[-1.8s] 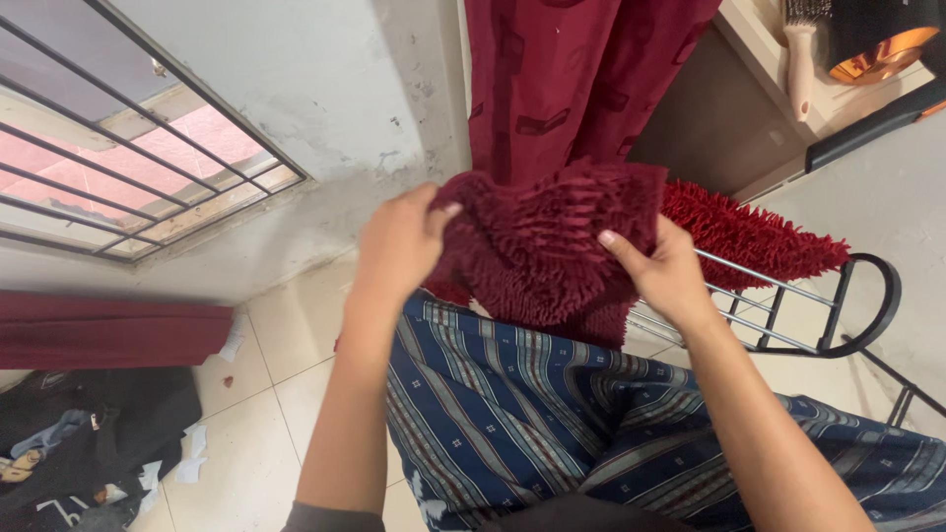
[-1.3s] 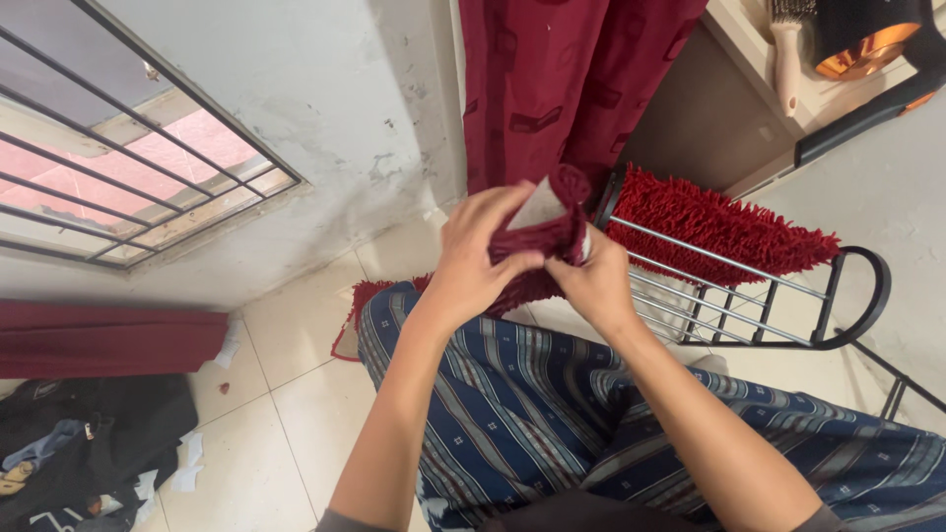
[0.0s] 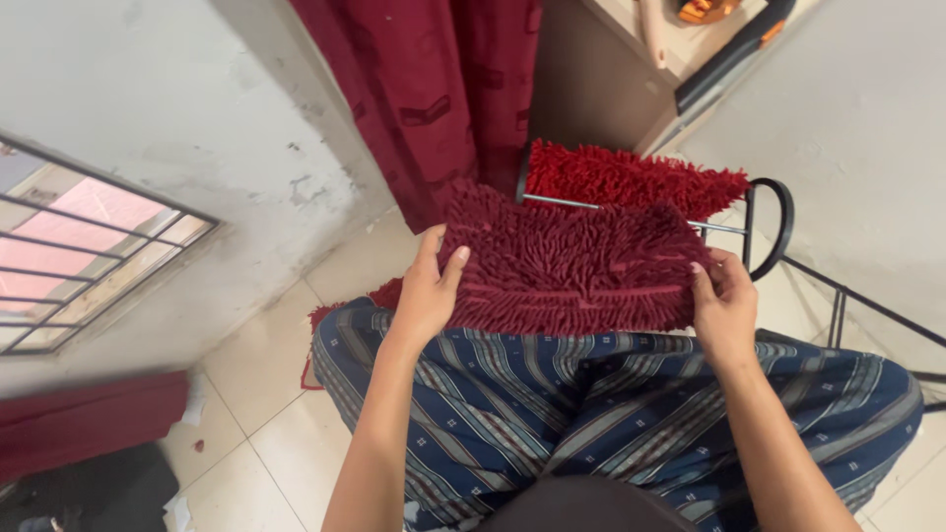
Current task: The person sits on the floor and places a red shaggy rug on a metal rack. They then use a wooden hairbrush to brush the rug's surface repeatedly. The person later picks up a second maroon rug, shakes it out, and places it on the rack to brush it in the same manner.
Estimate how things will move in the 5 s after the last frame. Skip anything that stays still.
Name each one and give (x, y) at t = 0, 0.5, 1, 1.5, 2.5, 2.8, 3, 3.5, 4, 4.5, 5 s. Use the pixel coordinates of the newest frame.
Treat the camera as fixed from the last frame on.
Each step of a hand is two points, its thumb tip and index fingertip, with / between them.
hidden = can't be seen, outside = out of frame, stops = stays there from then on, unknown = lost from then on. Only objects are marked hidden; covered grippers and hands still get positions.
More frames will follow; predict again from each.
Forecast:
maroon shaggy rug: (569, 266) (627, 275) (636, 256) (644, 214) (590, 252) (603, 243) (611, 238) (598, 242) stops
left hand: (464, 250)/(450, 227) (535, 236)/(539, 229) (541, 211)/(546, 198) (533, 188)/(540, 165) (504, 256)/(512, 218) (505, 259)/(522, 210) (504, 241)/(523, 194) (555, 257)/(549, 217) (532, 293)/(531, 264) (511, 294)/(516, 284) (516, 290)/(518, 284)
right hand: (695, 267)/(697, 253) (743, 284)/(737, 272) (747, 253)/(742, 238) (764, 242)/(764, 220) (671, 275)/(670, 247) (696, 275)/(692, 242) (718, 261)/(712, 236) (631, 274)/(648, 236) (649, 318)/(647, 295) (672, 320)/(661, 312) (661, 311)/(665, 308)

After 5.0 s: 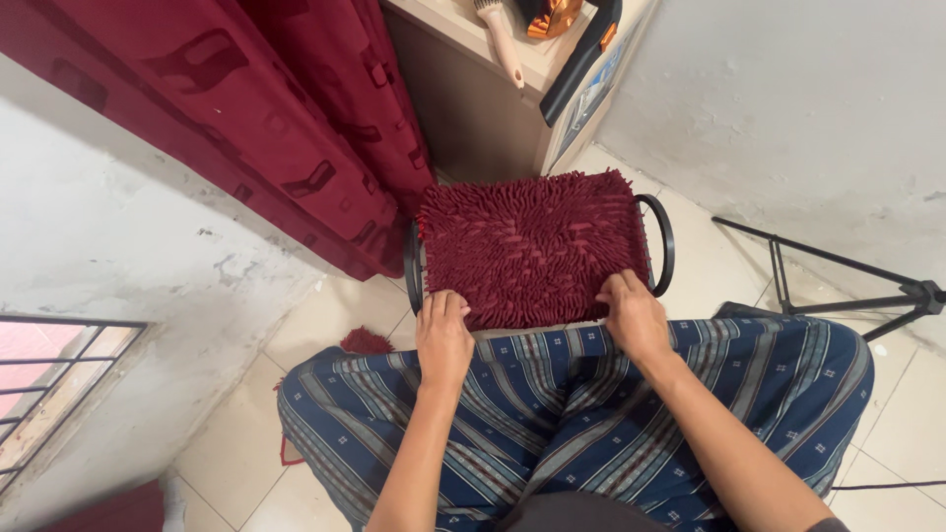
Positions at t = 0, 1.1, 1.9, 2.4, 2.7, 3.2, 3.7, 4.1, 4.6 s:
wooden hairbrush: (495, 25) (495, 25) (495, 25) (495, 25) (495, 25) (487, 25) (480, 79) (544, 200) (580, 256)
left hand: (462, 311)/(462, 305) (461, 307)/(460, 302) (490, 288)/(492, 267) (508, 212)/(512, 202) (507, 152)/(507, 147) (509, 98)/(494, 106) (494, 176)/(480, 182) (541, 287)/(528, 291) (481, 311)/(474, 279)
right hand: (605, 295)/(608, 292) (597, 307)/(599, 301) (550, 266)/(543, 255) (545, 220)/(538, 206) (551, 198)/(545, 181) (557, 194)/(548, 177) (547, 221)/(536, 209) (546, 233)/(534, 218) (588, 281)/(596, 266)

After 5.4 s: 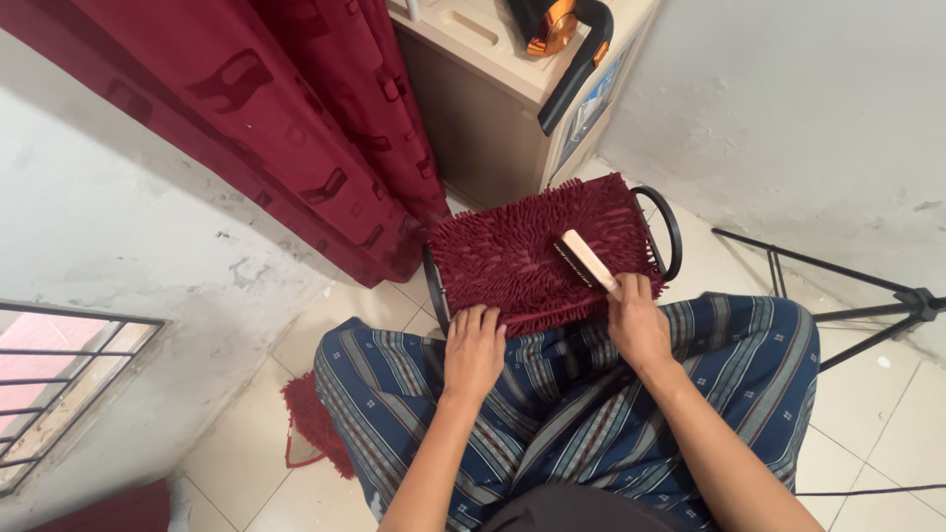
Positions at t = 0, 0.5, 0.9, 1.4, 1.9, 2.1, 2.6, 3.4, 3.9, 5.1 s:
wooden hairbrush: (603, 275) (604, 238) (609, 241) (616, 245) (615, 243) (618, 239) (586, 253) (586, 263) (578, 246) (545, 274)
left hand: (502, 329)/(494, 310) (472, 273)/(465, 248) (437, 283)/(442, 240) (484, 295)/(475, 273) (461, 290)/(457, 276) (457, 290)/(461, 265) (494, 288)/(475, 254) (490, 315)/(480, 277) (514, 326)/(497, 282) (467, 315)/(458, 293)
right hand: (612, 297)/(619, 282) (615, 259)/(619, 241) (618, 261)/(628, 238) (620, 274)/(630, 253) (620, 271)/(626, 254) (622, 267)/(629, 247) (600, 280)/(601, 246) (591, 282)/(602, 255) (594, 267)/(594, 240) (574, 297)/(567, 268)

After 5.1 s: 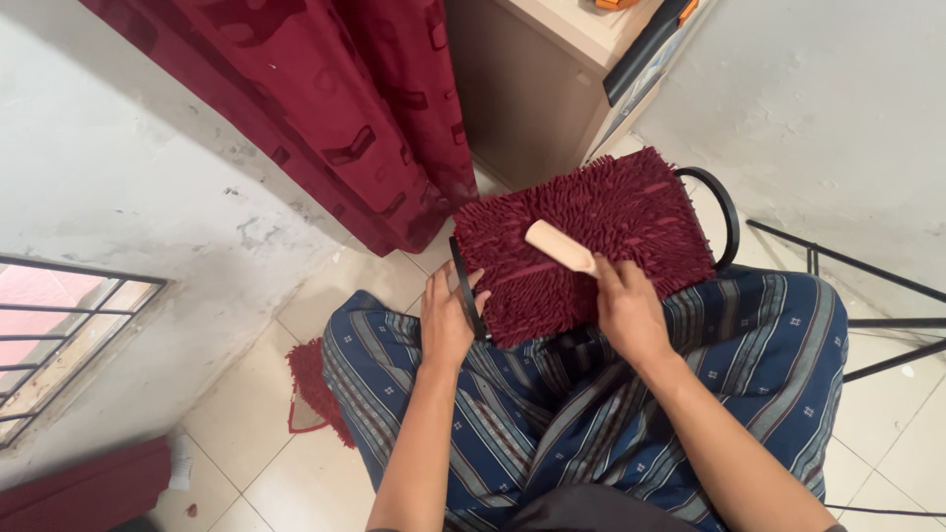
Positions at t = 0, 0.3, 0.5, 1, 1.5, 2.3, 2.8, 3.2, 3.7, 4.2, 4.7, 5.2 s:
wooden hairbrush: (581, 259) (536, 281) (574, 269) (569, 274) (550, 284) (665, 249) (664, 253) (636, 265) (628, 268) (596, 275) (590, 278) (613, 264)
left hand: (487, 295)/(479, 271) (488, 294)/(480, 275) (486, 293)/(478, 276) (484, 292)/(478, 276) (445, 282)/(446, 259) (539, 300)/(521, 262) (528, 284)/(528, 264) (531, 280)/(531, 265) stops
right hand: (603, 284)/(599, 253) (558, 306)/(553, 273) (596, 296)/(589, 262) (594, 295)/(585, 270) (576, 306)/(568, 277) (676, 277)/(685, 252) (673, 283)/(683, 258) (649, 292)/(655, 267) (641, 305)/(644, 271) (614, 317)/(614, 276) (607, 316)/(607, 279) (626, 308)/(632, 269)

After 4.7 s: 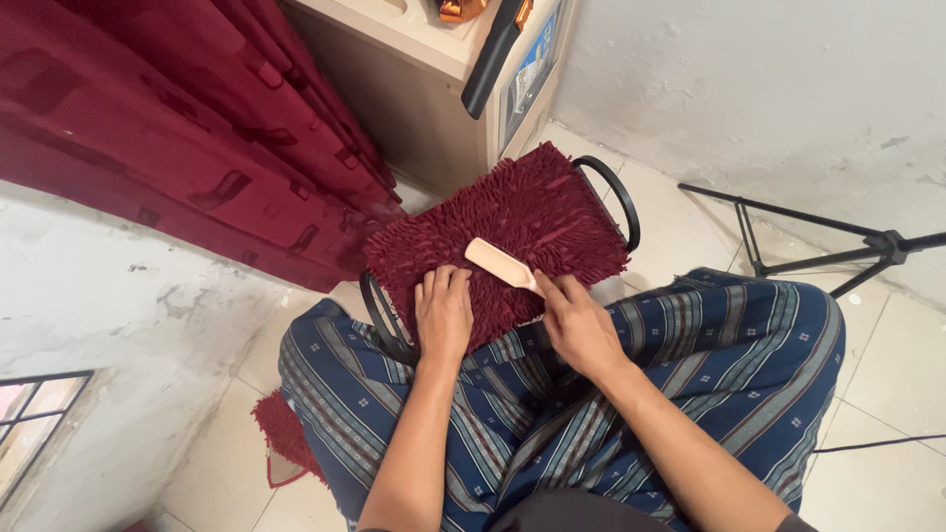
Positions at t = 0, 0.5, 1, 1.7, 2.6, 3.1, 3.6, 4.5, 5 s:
wooden hairbrush: (522, 275) (542, 257) (568, 245) (547, 260) (581, 239) (585, 236) (572, 245) (515, 268) (502, 261)
left hand: (466, 284)/(466, 272) (467, 283)/(466, 273) (468, 282)/(466, 273) (468, 280)/(466, 276) (468, 282)/(466, 276) (469, 281)/(467, 277) (467, 282)/(465, 278) (450, 273)/(450, 260) (469, 292)/(451, 259)
right hand: (546, 309)/(538, 272) (563, 297)/(561, 258) (586, 287)/(589, 248) (569, 303)/(564, 263) (589, 281)/(596, 246) (602, 274)/(603, 244) (593, 279)/(592, 250) (547, 302)/(534, 271) (529, 295)/(522, 264)

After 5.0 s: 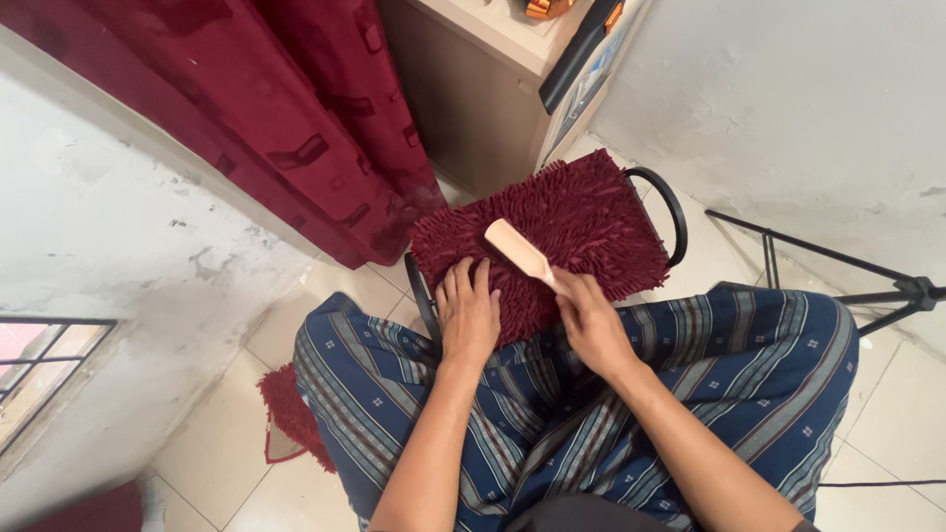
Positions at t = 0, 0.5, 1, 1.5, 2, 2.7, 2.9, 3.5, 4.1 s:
maroon shaggy rug: (540, 247) (535, 246) (537, 262) (544, 260) (540, 261) (533, 265) stops
wooden hairbrush: (535, 265) (574, 236) (562, 257) (475, 242) (538, 232) (549, 239) (560, 241) (603, 223) (603, 228)
left hand: (497, 292)/(482, 257) (508, 297)/(485, 257) (491, 295)/(481, 260) (474, 286)/(435, 236) (490, 277)/(471, 234) stops
right hand: (559, 301)/(554, 270) (592, 269)/(593, 238) (578, 295)/(579, 261) (498, 275)/(494, 244) (556, 263)/(553, 235) (572, 274)/(570, 243) (580, 274)/(579, 243) (605, 259)/(616, 228) (601, 267)/(614, 239)

